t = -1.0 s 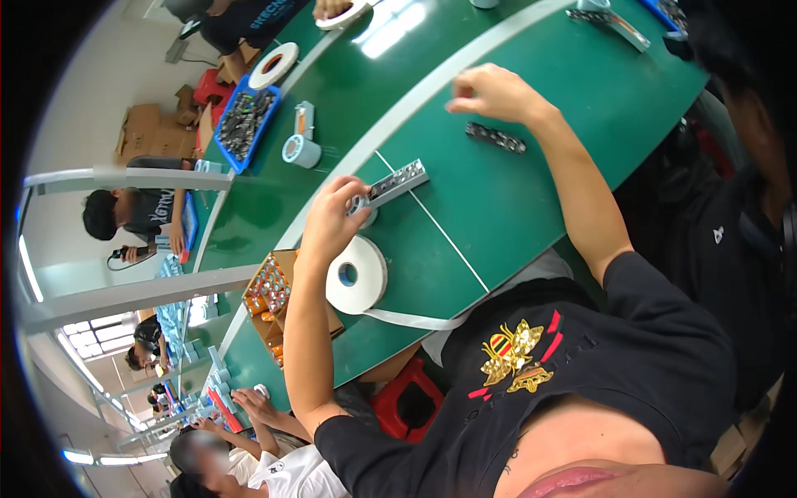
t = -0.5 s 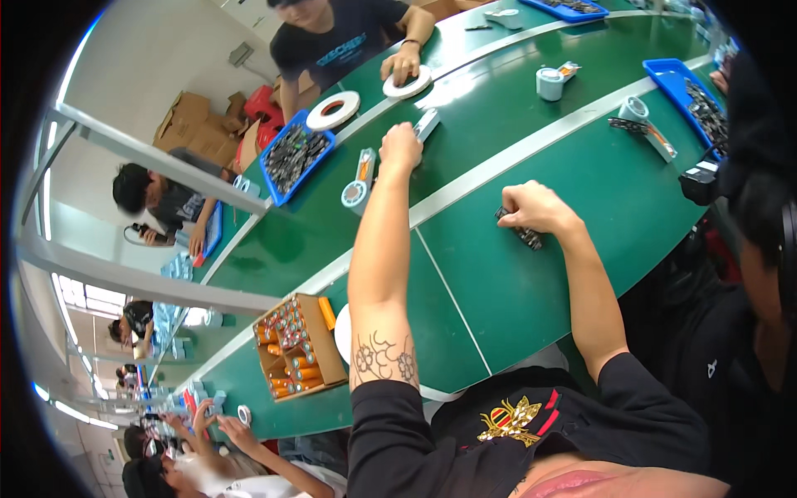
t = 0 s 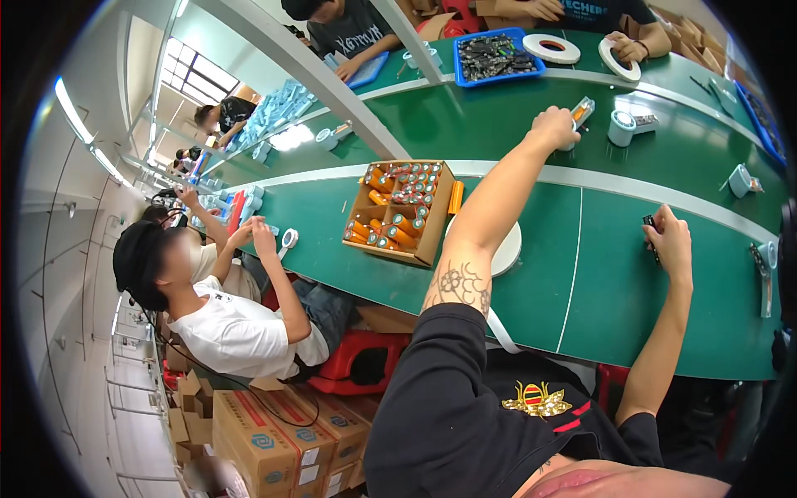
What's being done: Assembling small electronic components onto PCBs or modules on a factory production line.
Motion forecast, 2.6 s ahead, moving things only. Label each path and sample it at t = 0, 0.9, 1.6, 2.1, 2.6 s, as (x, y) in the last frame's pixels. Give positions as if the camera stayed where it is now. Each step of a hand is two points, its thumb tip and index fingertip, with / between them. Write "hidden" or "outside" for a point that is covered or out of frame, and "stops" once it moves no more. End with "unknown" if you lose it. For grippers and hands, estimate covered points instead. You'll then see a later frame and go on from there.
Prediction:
light blue handheld fan body with orange battery: (574, 123) (576, 216) stops
narrow black circuit board: (651, 238) (653, 198) (655, 210) (657, 219) (659, 209)
right hand: (647, 225)/(656, 224) (649, 202)/(655, 193) (644, 209)/(654, 201) (650, 211)/(653, 214) (653, 205)/(656, 208)

